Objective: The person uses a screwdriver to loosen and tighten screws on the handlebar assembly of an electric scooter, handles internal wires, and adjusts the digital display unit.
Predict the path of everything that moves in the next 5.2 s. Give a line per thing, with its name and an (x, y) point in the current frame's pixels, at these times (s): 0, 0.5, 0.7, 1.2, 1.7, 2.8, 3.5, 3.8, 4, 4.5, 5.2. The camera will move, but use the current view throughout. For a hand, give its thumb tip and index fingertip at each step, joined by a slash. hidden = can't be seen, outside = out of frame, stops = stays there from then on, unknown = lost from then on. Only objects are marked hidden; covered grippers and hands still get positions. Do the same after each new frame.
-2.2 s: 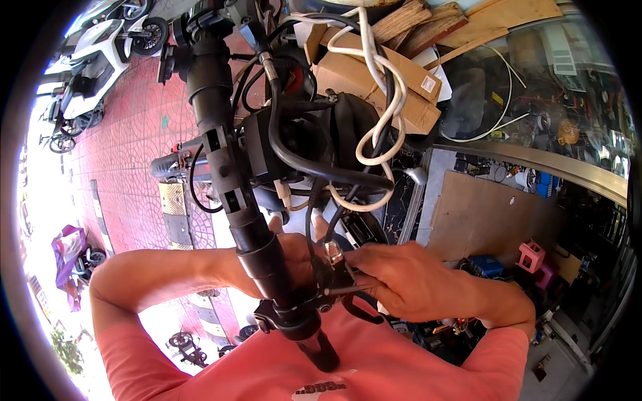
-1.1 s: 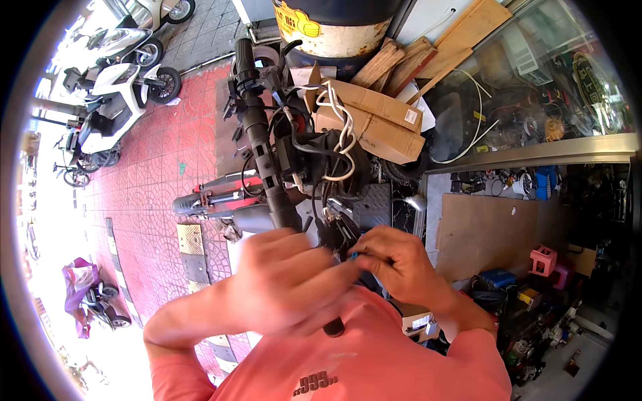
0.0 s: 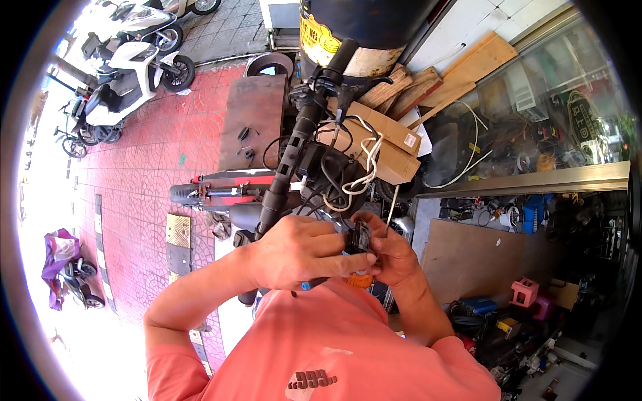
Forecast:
orange T-handle screwdriver: (373, 259) (383, 213) (381, 204) (373, 199) (379, 193) (362, 135) (361, 117) (470, 167) (452, 190) (380, 254) (371, 268)
digital display unit: (358, 238) (380, 184) (375, 172) (344, 175) (262, 184) (295, 152) (286, 152) stops
black electric scooter handlebar: (292, 157) (296, 146) (295, 143) (296, 144) (296, 144) (291, 161) stops
small metal screw: hidden hidden hidden hidden hidden hidden hidden hidden (241, 185) (296, 227) (297, 242)
left hand: (336, 271)/(367, 255) (315, 183)/(320, 173) (323, 178)/(324, 166) (325, 176)/(305, 170) (252, 177)/(254, 186) (277, 141)/(269, 161) (272, 135)/(265, 164) (220, 137)/(232, 123) (232, 174)/(243, 151) (288, 223)/(304, 208) (294, 249)/(320, 227)
right hand: (379, 238)/(355, 215) (391, 180)/(387, 171) (384, 171)/(382, 165) (363, 178)/(361, 168) (365, 166)/(354, 160) (321, 136)/(322, 126) (303, 125)/(317, 106) (466, 131)/(448, 126) (468, 181)/(459, 177) (387, 233)/(385, 229) (386, 283)/(372, 264)

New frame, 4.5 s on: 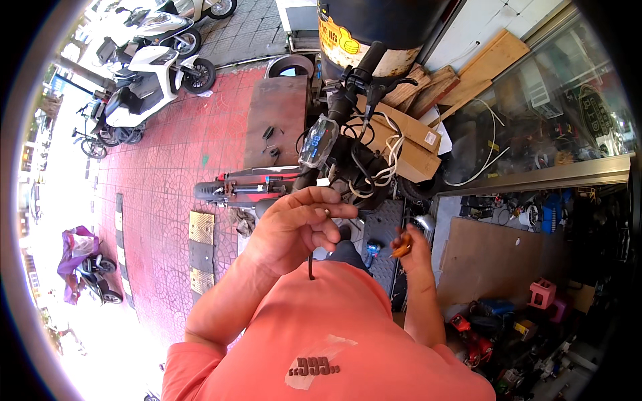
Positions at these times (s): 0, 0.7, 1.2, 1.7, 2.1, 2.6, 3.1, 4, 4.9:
orange T-handle screwdriver: (402, 247) (397, 251) (402, 257) (394, 249) (442, 212) (400, 195) (391, 175) (397, 177) (405, 180)
small metal screw: (327, 212) (328, 225) (336, 246) (324, 227) (422, 143) hidden hidden hidden hidden
left hand: (320, 208)/(334, 194) (326, 231)/(349, 211) (330, 246)/(358, 231) (316, 202)/(351, 223) (310, 181)/(312, 180) (311, 170)/(305, 139) (308, 170)/(305, 140) (337, 93)/(322, 119) (344, 104)/(340, 122)
right hand: (409, 226)/(408, 222) (410, 266)/(397, 248) (419, 271)/(406, 253) (402, 263)/(389, 246) (449, 229)/(442, 209) (412, 205)/(401, 193) (401, 187)/(390, 175) (395, 186)/(395, 173) (440, 166)/(419, 169)

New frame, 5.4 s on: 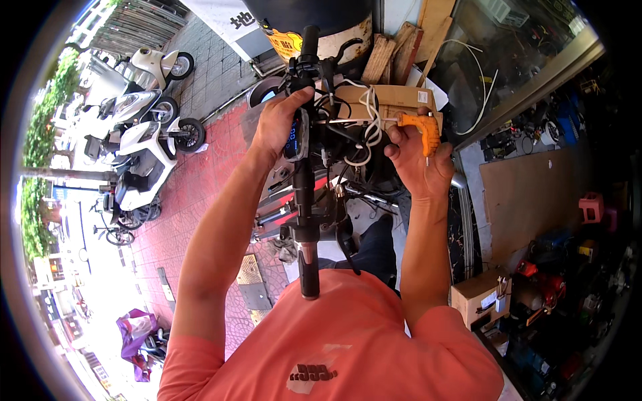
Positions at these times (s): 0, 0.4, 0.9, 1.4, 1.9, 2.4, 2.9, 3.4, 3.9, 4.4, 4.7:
left hand: (307, 88)/(317, 106) (303, 90)/(315, 103) (304, 92)/(314, 108) (305, 92)/(315, 108) (304, 92)/(313, 109) (306, 92)/(312, 110) stops
right hand: (454, 144)/(416, 106) (449, 124)/(406, 94) (438, 95)/(407, 97) (443, 145)/(412, 103) (435, 115)/(407, 97) (430, 98)/(400, 100) (428, 108)/(403, 108) (422, 116)/(401, 109) (440, 138)/(404, 99) (427, 80)/(396, 109) (424, 81)/(395, 109)

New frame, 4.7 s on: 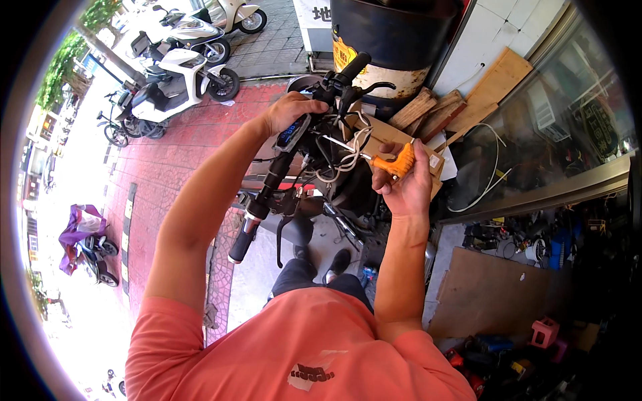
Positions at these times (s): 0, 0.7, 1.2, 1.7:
orange T-handle screwdriver: (377, 161) (457, 185) (444, 197) (442, 206)
small metal screw: hidden (329, 136) (343, 158) (344, 186)
left hand: (322, 107)/(321, 118) (323, 134)/(344, 127) (336, 144)/(359, 159) (346, 176)/(363, 187)
right hand: (423, 140)/(385, 151) (507, 183)/(472, 188) (498, 183)/(463, 197) (491, 194)/(451, 199)

